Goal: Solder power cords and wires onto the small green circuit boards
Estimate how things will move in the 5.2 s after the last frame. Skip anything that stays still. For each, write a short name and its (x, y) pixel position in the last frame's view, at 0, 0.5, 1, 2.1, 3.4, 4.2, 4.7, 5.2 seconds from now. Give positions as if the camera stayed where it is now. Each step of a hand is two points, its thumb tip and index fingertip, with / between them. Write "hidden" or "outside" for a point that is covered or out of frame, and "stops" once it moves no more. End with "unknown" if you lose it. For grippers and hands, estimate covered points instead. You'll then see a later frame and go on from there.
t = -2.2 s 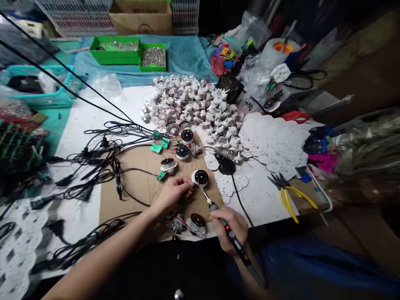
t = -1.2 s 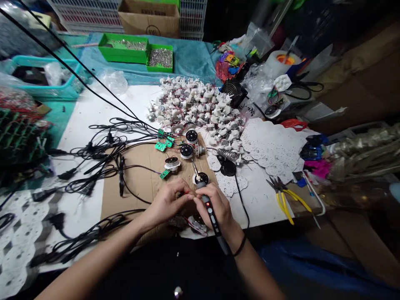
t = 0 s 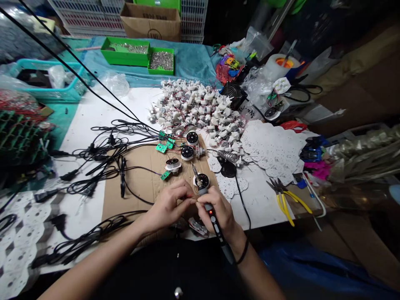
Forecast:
grey and black soldering iron: (212, 215) (215, 212) (234, 216) (244, 195) (244, 204) (242, 204) (241, 205) (238, 202)
left hand: (194, 198)/(192, 202) (197, 197)/(193, 202) (195, 187)/(187, 191) (213, 163)/(211, 166) (216, 166)/(216, 169) stops
right hand: (202, 203)/(200, 201) (200, 200)/(200, 198) (225, 211)/(218, 196) (236, 179)/(237, 175) (235, 190)/(234, 182) (233, 189)/(231, 182) stops

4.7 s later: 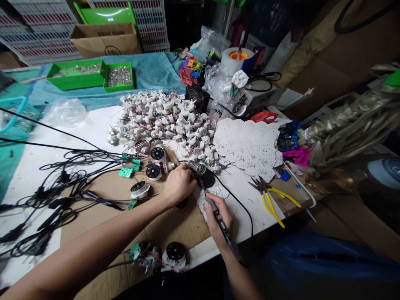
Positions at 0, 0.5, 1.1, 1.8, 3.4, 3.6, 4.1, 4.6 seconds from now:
grey and black soldering iron: (220, 222) (215, 219) (219, 220) (219, 220) (180, 212) (179, 209) (182, 208) (183, 207)
round white motor with black disc: (181, 203) (181, 203) (181, 203) (181, 203) (174, 200) (173, 196) (175, 193) (175, 193)
left hand: (192, 179)/(192, 181) (192, 178)/(192, 181) (192, 178)/(193, 181) (191, 180)/(191, 184) outside (118, 227)/(119, 229) (164, 201)/(160, 206) (165, 202)/(159, 205)
right hand: (208, 202)/(206, 195) (207, 205)/(203, 197) (209, 204)/(207, 197) (210, 205)/(207, 196) (173, 205)/(168, 192) (171, 201)/(169, 187) (174, 201)/(174, 185) (175, 201)/(174, 185)

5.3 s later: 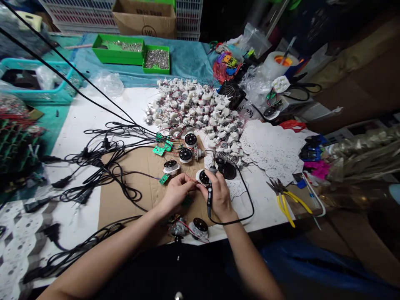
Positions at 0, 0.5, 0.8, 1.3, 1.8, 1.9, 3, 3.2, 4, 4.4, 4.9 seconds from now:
grey and black soldering iron: (210, 190) (235, 222) (229, 224) (228, 222) (226, 220) (226, 220) (232, 223) (227, 223) (231, 219) (227, 221) (234, 224)
right hand: (200, 183)/(205, 170) (222, 214)/(218, 198) (220, 217)/(213, 209) (216, 212)/(210, 204) (214, 210)/(209, 202) (214, 209)/(209, 202) (220, 214)/(214, 207) (216, 211)/(210, 203) (217, 206)/(211, 200) (216, 209)/(210, 201) (225, 218)/(218, 208)

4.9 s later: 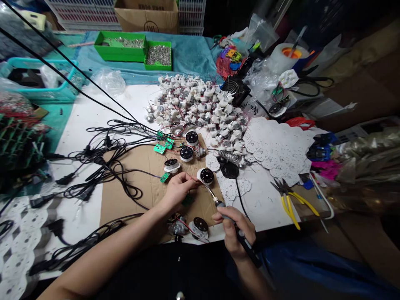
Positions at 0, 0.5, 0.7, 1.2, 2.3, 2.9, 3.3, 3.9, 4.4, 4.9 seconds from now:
grey and black soldering iron: (235, 226) (236, 226) (237, 227) (238, 230) (225, 227) (224, 223) (223, 223) (223, 221) (222, 223) (225, 226)
right hand: (226, 219)/(218, 209) (227, 219)/(219, 209) (228, 220)/(220, 209) (228, 222)/(220, 211) (218, 219)/(211, 211) (214, 214)/(209, 206) (213, 212)/(209, 204) (213, 209)/(209, 202) (213, 210)/(208, 204) (216, 216)/(211, 209)

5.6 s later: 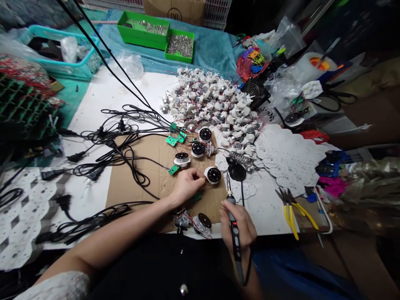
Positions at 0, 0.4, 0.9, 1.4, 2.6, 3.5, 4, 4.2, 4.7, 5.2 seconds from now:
grey and black soldering iron: (235, 227) (220, 196) (219, 192) (219, 194) (206, 133) (197, 181) (210, 186) (213, 184) (212, 184) (208, 185)
round white motor with black disc: (212, 175) (212, 174) (212, 174) (214, 175) (204, 117) (207, 124) stops
round white motor with black disc: (181, 158) (181, 158) (181, 158) (181, 158) (181, 158) (191, 174) (202, 176) (203, 175) (200, 169) (203, 175)
green circuit board with black power cord: (196, 197) (196, 197) (196, 197) (195, 196) (175, 126) stops
green circuit board with black power cord: (173, 169) (173, 169) (173, 169) (173, 169) (173, 169) (175, 177) hidden hidden hidden hidden
left hand: (202, 180)/(203, 181) (204, 179)/(202, 181) (201, 179)/(200, 178) (177, 198)/(176, 196) (160, 122)/(160, 124) (184, 181)/(186, 173) (191, 177)/(194, 172) (194, 178)/(196, 172) (186, 184)/(191, 177) (192, 185)/(192, 181)
right hand: (224, 210)/(223, 202) (216, 186)/(218, 172) (215, 183)/(219, 169) (215, 183)/(220, 171) (207, 126)/(205, 107) (187, 178)/(194, 160) (209, 182)/(201, 167) (213, 180)/(206, 166) (208, 177)/(206, 164) (201, 182)/(202, 167)

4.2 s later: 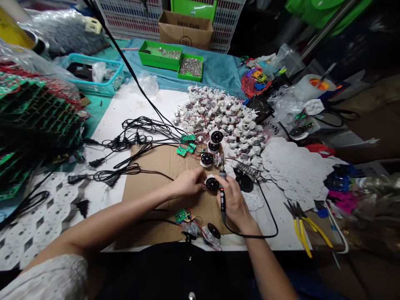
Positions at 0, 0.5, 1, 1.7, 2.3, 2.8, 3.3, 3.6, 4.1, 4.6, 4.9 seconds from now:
grey and black soldering iron: (223, 194) (222, 194) (218, 195) (214, 195) (212, 192) (211, 194) (213, 199) (214, 200) (227, 234) (226, 237) (227, 238)
round white motor with black disc: (212, 184) (209, 179) (213, 185) (201, 181) (201, 180) (202, 181) (204, 183) stops
left hand: (203, 187)/(205, 181) (195, 193)/(200, 186) (202, 194)/(202, 190) (197, 191)/(198, 191) (193, 193)/(194, 189) (194, 196)/(194, 192) (195, 188)/(192, 192) (200, 187)/(197, 190) stops
right hand: (222, 190)/(216, 176) (217, 187)/(216, 174) (211, 191)/(213, 176) (208, 190)/(209, 176) (202, 188)/(206, 173) (204, 189)/(207, 174) (206, 191)/(209, 177) (208, 193)/(210, 179) (217, 224)/(211, 217) (216, 226)/(211, 220) (216, 227)/(210, 222)

